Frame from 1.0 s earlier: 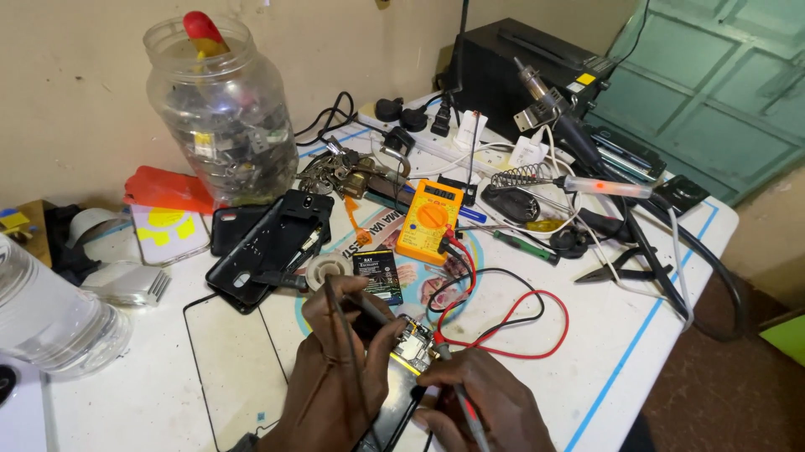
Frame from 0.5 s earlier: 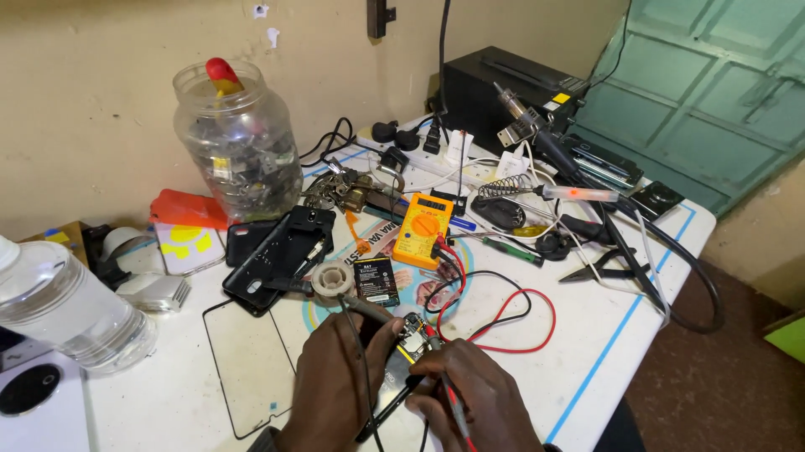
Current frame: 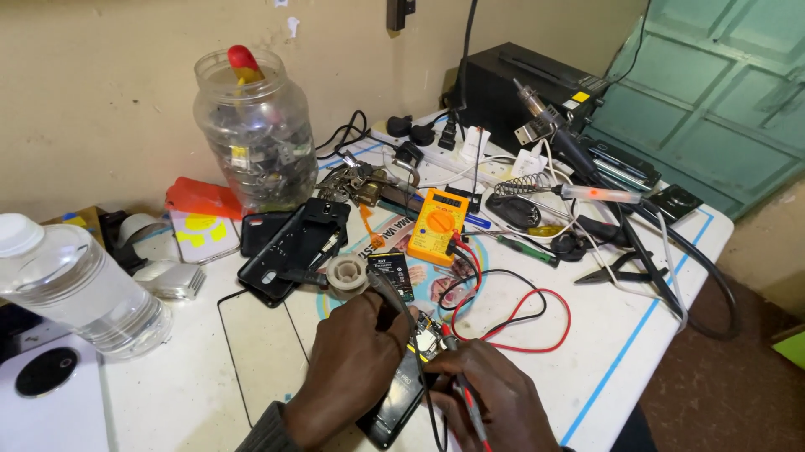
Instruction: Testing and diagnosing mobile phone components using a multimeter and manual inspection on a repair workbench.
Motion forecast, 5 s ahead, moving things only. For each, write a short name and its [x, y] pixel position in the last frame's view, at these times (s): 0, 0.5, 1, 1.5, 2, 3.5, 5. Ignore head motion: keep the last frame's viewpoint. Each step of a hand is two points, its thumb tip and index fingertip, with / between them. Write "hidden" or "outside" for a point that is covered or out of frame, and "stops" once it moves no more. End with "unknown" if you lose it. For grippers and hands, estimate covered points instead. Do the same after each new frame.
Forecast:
opened black phone with exposed circuit board: [406, 380] [393, 372] [397, 338] [381, 266] [385, 262] [383, 262] [372, 259]
grey multimeter probe with black lead: [392, 296] [381, 282] [360, 280] [316, 252] [309, 251] [320, 231] [310, 252]
grey multimeter probe with red lead: [465, 389] [458, 374] [464, 320] [439, 235] [446, 234] [441, 237] [453, 216]
left hand: [417, 311]/[402, 329] [407, 302]/[397, 315] [392, 282]/[391, 293] [348, 237]/[351, 239] [345, 235]/[343, 233] [355, 220]/[362, 219] [346, 234]/[355, 231]
right hand: [427, 383]/[427, 371] [434, 370]/[427, 355] [423, 329]/[427, 305] [395, 252]/[409, 228] [402, 247]/[419, 226] [395, 249]/[414, 229] [418, 224]/[417, 221]

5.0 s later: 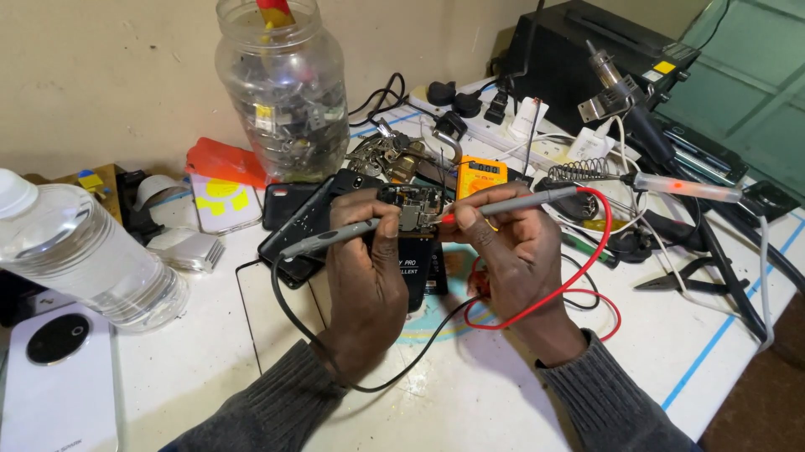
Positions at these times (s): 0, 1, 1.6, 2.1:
grey multimeter probe with black lead: [337, 236] [344, 247] stops
left hand: [381, 218]/[391, 214] [383, 222]/[395, 221] [388, 230]/[392, 219] [397, 229]/[395, 220]
right hand: [466, 211]/[464, 206] [455, 211]/[453, 210] [445, 210]/[450, 219] [453, 211]/[452, 217]

